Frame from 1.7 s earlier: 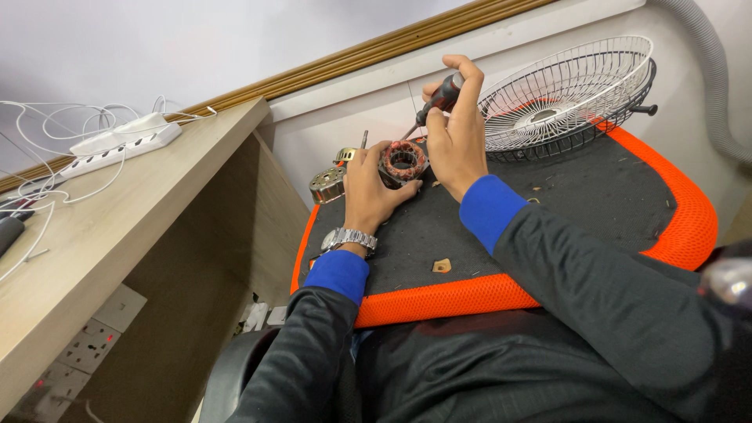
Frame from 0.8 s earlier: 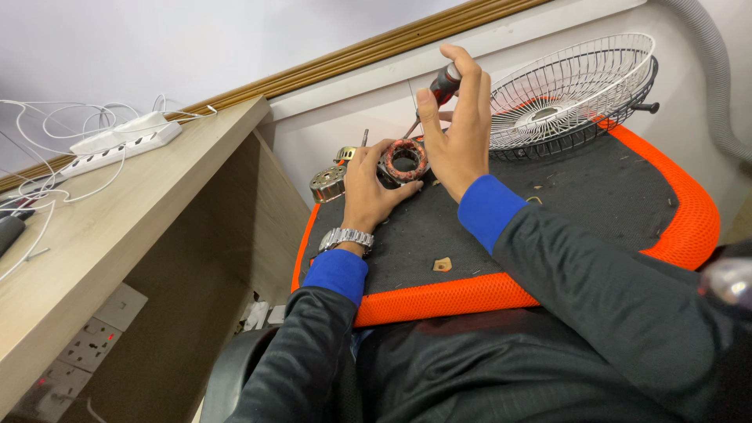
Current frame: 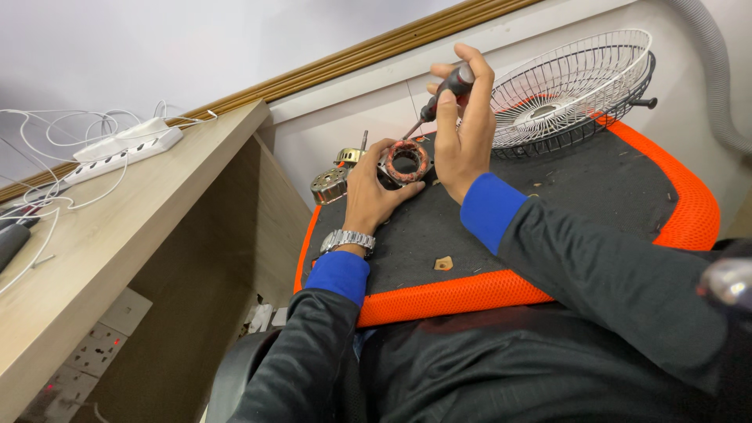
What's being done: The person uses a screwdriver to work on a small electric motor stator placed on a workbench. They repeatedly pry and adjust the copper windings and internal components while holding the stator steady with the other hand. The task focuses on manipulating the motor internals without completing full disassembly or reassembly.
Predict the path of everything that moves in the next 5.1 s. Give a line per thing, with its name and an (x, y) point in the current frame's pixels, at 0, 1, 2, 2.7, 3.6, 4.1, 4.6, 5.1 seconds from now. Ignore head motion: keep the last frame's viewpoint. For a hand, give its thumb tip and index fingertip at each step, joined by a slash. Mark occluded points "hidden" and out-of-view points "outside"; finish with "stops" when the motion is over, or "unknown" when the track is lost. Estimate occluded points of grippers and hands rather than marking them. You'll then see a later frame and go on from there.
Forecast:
right hand: (440, 91)/(456, 52) (434, 99)/(438, 79) (453, 78)/(440, 82) (438, 91)/(462, 49) (436, 88)/(460, 66) (437, 89)/(455, 77) (439, 85)/(459, 71) (442, 81)/(462, 71)

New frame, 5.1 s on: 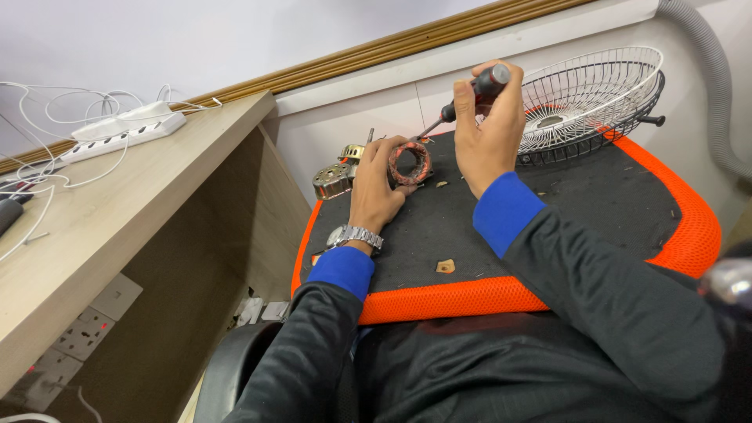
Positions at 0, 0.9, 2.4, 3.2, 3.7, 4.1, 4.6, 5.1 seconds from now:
black and red screwdriver: (462, 103) (457, 102) (463, 102) (431, 125) (457, 102) (438, 112) (437, 108) (447, 107)
left hand: (416, 191)/(405, 143) (408, 186)/(398, 140) (410, 188)/(400, 139) (418, 185)/(371, 142) (403, 159)/(369, 134) (401, 152)/(381, 143) (386, 150)/(382, 151) (402, 161)/(387, 147)
right hand: (457, 81)/(478, 73) (467, 91)/(471, 64) (444, 99)/(450, 98) (411, 120)/(427, 120) (452, 87)/(454, 97) (422, 109)/(431, 113) (424, 115)/(455, 66) (442, 91)/(457, 69)

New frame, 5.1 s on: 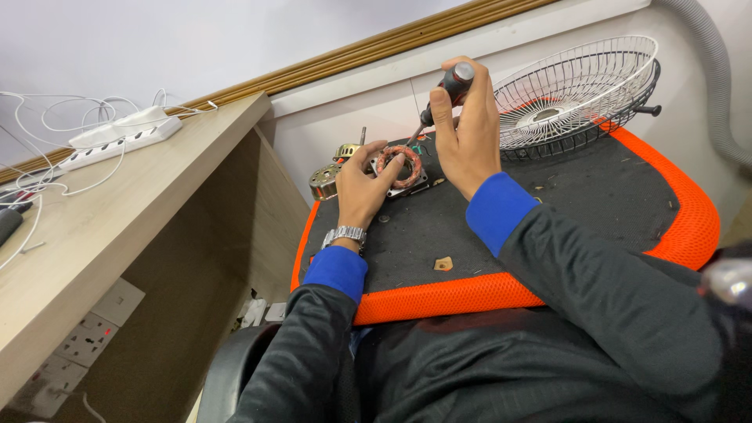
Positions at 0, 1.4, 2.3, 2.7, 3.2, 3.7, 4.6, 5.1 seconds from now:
right hand: (432, 88)/(447, 65) (447, 94)/(454, 64) (443, 88)/(468, 59) (446, 87)/(469, 61) (456, 83)/(478, 66) (449, 88)/(467, 59) (450, 90)/(471, 67) (444, 95)/(460, 70)

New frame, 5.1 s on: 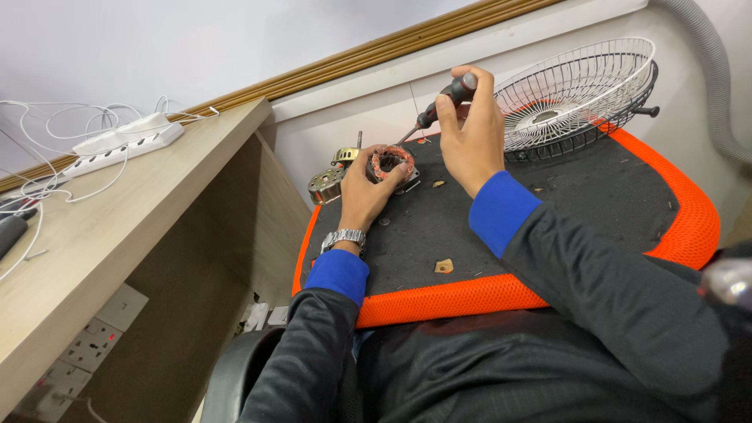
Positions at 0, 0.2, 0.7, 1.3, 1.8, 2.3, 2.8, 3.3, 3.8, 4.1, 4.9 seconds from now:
black and red screwdriver: (439, 109) (436, 113) (444, 107) (429, 118) (419, 122) (416, 118) (419, 119) (415, 122) (417, 119) stops
left hand: (402, 166)/(384, 149) (405, 168)/(384, 150) (416, 187)/(380, 155) (420, 200)/(372, 162) (417, 199)/(375, 165) (419, 192)/(374, 163) (410, 195)/(370, 162) (413, 195)/(367, 172) (414, 194)/(367, 171) (414, 194)/(368, 171) (407, 195)/(366, 165)
right hand: (441, 99)/(457, 74) (439, 104)/(455, 79) (436, 89)/(465, 57) (417, 100)/(445, 64) (404, 115)/(427, 71) (410, 112)/(432, 56) (422, 107)/(429, 56) (411, 114)/(421, 65) (423, 108)/(424, 61) (420, 106)/(422, 61) (419, 111)/(429, 60)

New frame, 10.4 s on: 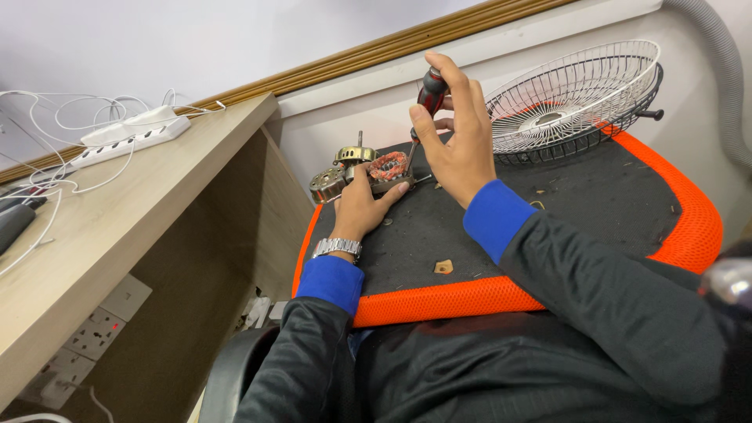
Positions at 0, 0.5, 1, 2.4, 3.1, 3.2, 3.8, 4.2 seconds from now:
black and red screwdriver: (423, 115) (422, 116) (424, 117) (426, 116) (432, 116) (431, 117) (427, 113) (451, 99)
right hand: (422, 108)/(432, 58) (430, 104)/(430, 54) (425, 105)/(434, 57) (434, 103)/(438, 55) (432, 102)/(440, 57) (425, 103)/(440, 57) (433, 103)/(442, 50) (444, 96)/(487, 45)

